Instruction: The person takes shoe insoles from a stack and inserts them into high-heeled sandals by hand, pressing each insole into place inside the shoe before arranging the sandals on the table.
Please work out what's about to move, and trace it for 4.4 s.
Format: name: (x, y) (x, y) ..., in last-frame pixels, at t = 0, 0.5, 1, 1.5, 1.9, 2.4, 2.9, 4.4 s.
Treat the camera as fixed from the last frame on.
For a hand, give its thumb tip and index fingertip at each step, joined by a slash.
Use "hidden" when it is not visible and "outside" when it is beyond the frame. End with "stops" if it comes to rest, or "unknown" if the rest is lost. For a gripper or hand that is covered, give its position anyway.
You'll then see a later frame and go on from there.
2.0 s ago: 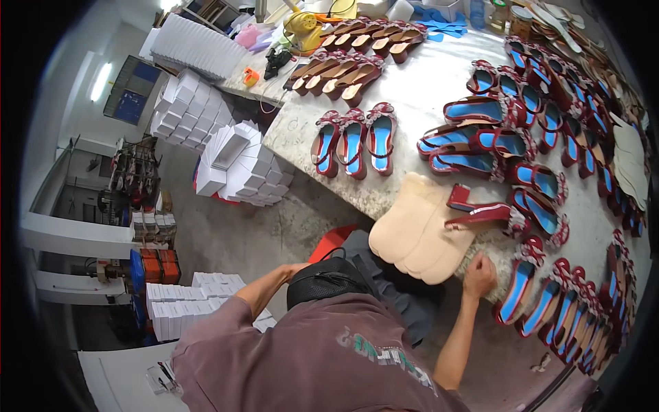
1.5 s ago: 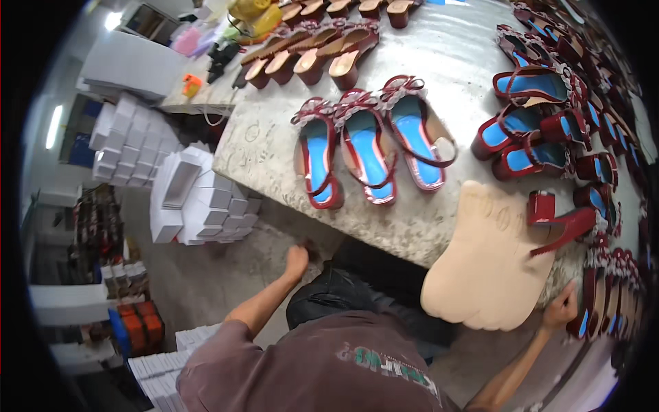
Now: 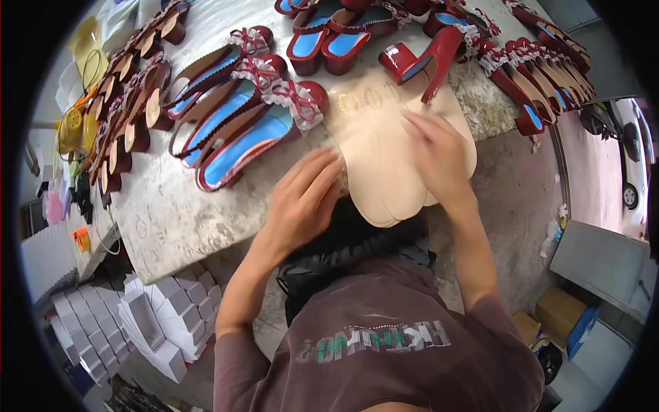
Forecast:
red slingback sandal with bow: (257, 139) (257, 139) (257, 139) (257, 139) (250, 135) (277, 208) (247, 209) (224, 231)
beige insole: (376, 160) (382, 164) (445, 169) (324, 263) (431, 222) (345, 221) (234, 201) (234, 202)
left hand: (334, 183)/(339, 160) (363, 139)/(354, 114) (354, 135)/(351, 118) (278, 364)/(235, 282) (240, 156)/(182, 146) (247, 216)/(216, 180) (173, 203)/(218, 154) (198, 260)/(188, 239)
right hand: (412, 130)/(409, 118) (374, 92)/(377, 86) (469, 164)/(485, 143) (329, 276)/(326, 268) (438, 244)/(426, 189) (388, 263)/(379, 208) (300, 208)/(272, 178) (348, 314)/(352, 211)

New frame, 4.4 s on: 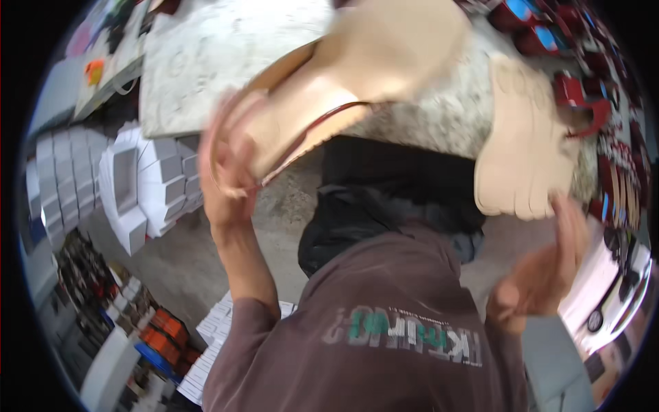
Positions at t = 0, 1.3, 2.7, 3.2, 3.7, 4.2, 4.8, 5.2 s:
red slingback sandal with bow: (309, 108) (345, 81) (145, 78) stops
beige insole: (335, 80) (367, 117) (141, 96) (135, 100) stops
beige insole: hidden hidden hidden (495, 148) (494, 141) (505, 205) (501, 245) (446, 240)
left hand: (249, 129)/(239, 95) (281, 46)/(311, 17) (155, 117)/(129, 123) (484, 89)/(492, 69) (485, 84)/(492, 63) (490, 91)/(496, 68) (519, 185)/(522, 197) (469, 193)/(463, 211)
right hand: (475, 309)/(564, 214) (243, 107)/(295, 54) (460, 211)/(475, 178) (509, 63)/(517, 58) (511, 65)/(523, 63) (525, 257)/(535, 256) (548, 244)/(579, 234) (450, 285)/(489, 258)

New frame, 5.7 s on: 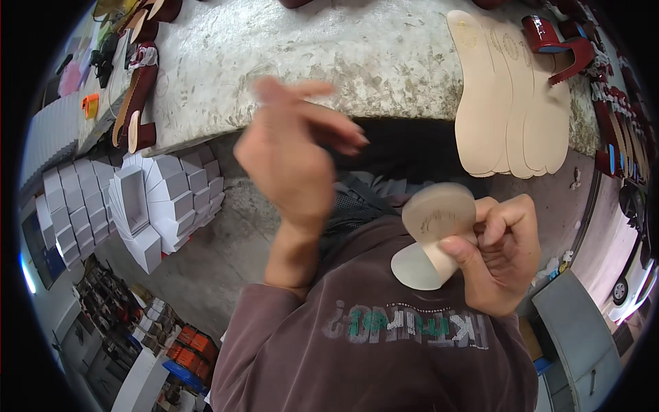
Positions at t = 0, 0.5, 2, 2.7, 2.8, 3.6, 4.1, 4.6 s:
red slingback sandal with bow: outside outside (341, 88) (346, 90) (354, 93) (350, 99) (383, 74) (392, 69)
beige insole: (435, 237) (431, 195) (427, 145) (340, 74) (346, 75) (357, 98) (380, 54) (375, 48)
left hand: (307, 97)/(345, 107) (403, 135)/(398, 163) (273, 65)/(290, 17) (302, 45)/(314, 13) (326, 46)/(314, 12) (309, 31)/(309, 19) (371, 124)/(367, 101) (342, 18)/outside
right hand: (447, 240)/(484, 234) (432, 221)/(456, 217) (444, 181)/(440, 131) (383, 116)/(375, 64) (385, 117)/(378, 64) (357, 186)/(369, 115) (397, 163)/(384, 111) (367, 113)/(369, 60)

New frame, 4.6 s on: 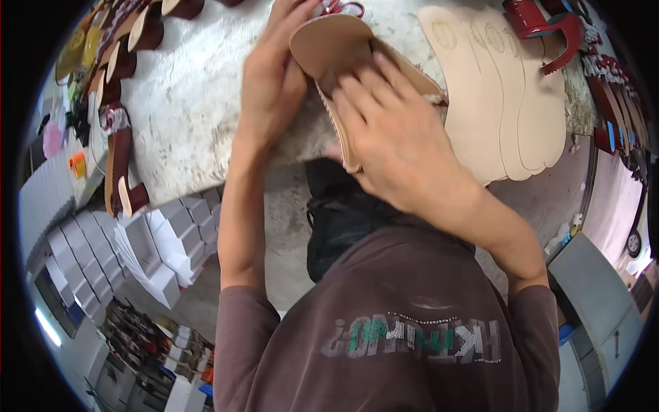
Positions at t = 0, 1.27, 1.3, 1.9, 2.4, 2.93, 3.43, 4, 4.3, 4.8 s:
red slingback sandal with bow: (371, 93) (177, 129) (164, 134) (133, 144) stops
red slingback sandal with bow: (551, 31) (551, 31) (551, 31) (551, 31) (551, 31) (551, 31) (562, 23) (331, 114) (341, 104) (314, 125)
beige insole: (348, 72) (167, 152) (155, 156) (131, 166) stops
beige insole: hidden hidden hidden hidden hidden hidden (537, 127) (550, 116) (544, 287) (388, 258)
left hand: (304, 45)/outside (231, 156)/(172, 160) (203, 161)/(157, 164) unknown
right hand: (352, 145)/(343, 87) (296, 260)/(243, 171) (301, 269)/(245, 187) (427, 197)/(436, 163) (453, 379)/(455, 397) (559, 149)/(571, 123) (525, 75)/(529, 71) (522, 53)/(522, 51) (568, 336)/(576, 324) (406, 274)/(419, 263)

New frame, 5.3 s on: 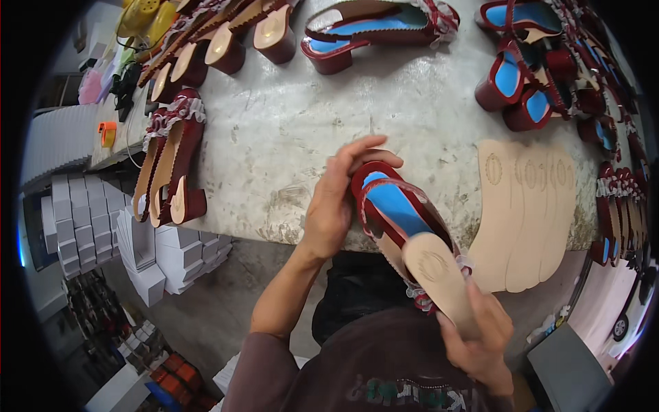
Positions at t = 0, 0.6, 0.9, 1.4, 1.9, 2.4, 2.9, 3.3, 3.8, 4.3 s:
red slingback sandal with bow: (379, 29) (379, 29) (379, 29) (379, 29) (379, 29) (379, 29) (379, 29) (379, 29) (379, 29) (321, 116)
red slingback sandal with bow: (407, 229) (398, 220) (405, 221) (395, 219) (411, 237) (435, 194) (453, 196) (442, 190) (454, 205) (454, 191)
beige insole: (445, 286) (407, 227) (412, 226) (392, 212) (411, 219) (435, 199) (456, 201) (445, 233) (451, 213) (455, 202)
left hand: (346, 158)/(381, 139) (306, 168)/(380, 138) (384, 173)/(385, 141) (376, 166)/(383, 139) (395, 283)/(381, 240) (401, 181)/(408, 131) (398, 184)/(454, 173) (393, 170)/(442, 138) (396, 90)/(358, 53) (288, 150)/(261, 118)
right hand: (446, 314)/(470, 276) (423, 264)/(433, 220) (419, 261)/(426, 218) (372, 303)/(400, 231) (408, 326)/(433, 294) (416, 255)/(420, 202) (378, 256)/(416, 182) (378, 196)/(394, 166) (441, 270)/(464, 246) (451, 256)/(463, 228)

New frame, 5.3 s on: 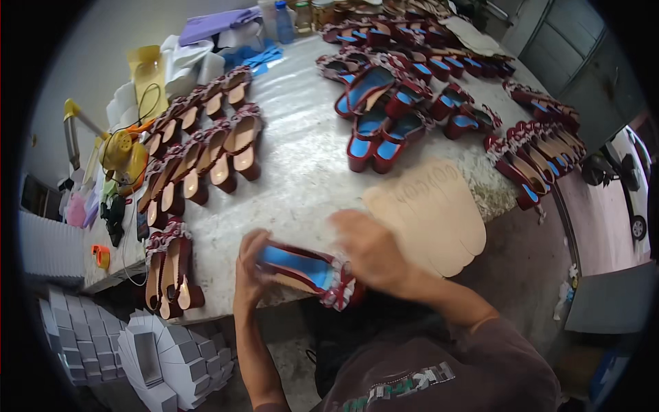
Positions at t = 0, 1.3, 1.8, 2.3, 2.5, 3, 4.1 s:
red slingback sandal with bow: (304, 271) (302, 273) (302, 273) (302, 273) (302, 273) (302, 273) (318, 260)
beige insole: (407, 232) (399, 240) (468, 303) (437, 259) (436, 265) (442, 276) (413, 290)
left hand: (271, 274)/(260, 245) (304, 292)/(294, 276) (411, 314)/(447, 291) (420, 303)/(427, 291) (412, 320)/(429, 295) (398, 327)/(400, 279) (273, 242)/(297, 227)
right hand: (343, 238)/(337, 217) (373, 191)/(373, 190) (488, 266)/(491, 261) (450, 185)/(466, 180) (447, 191)/(465, 191) (490, 210)/(505, 217) (404, 305)/(396, 266)

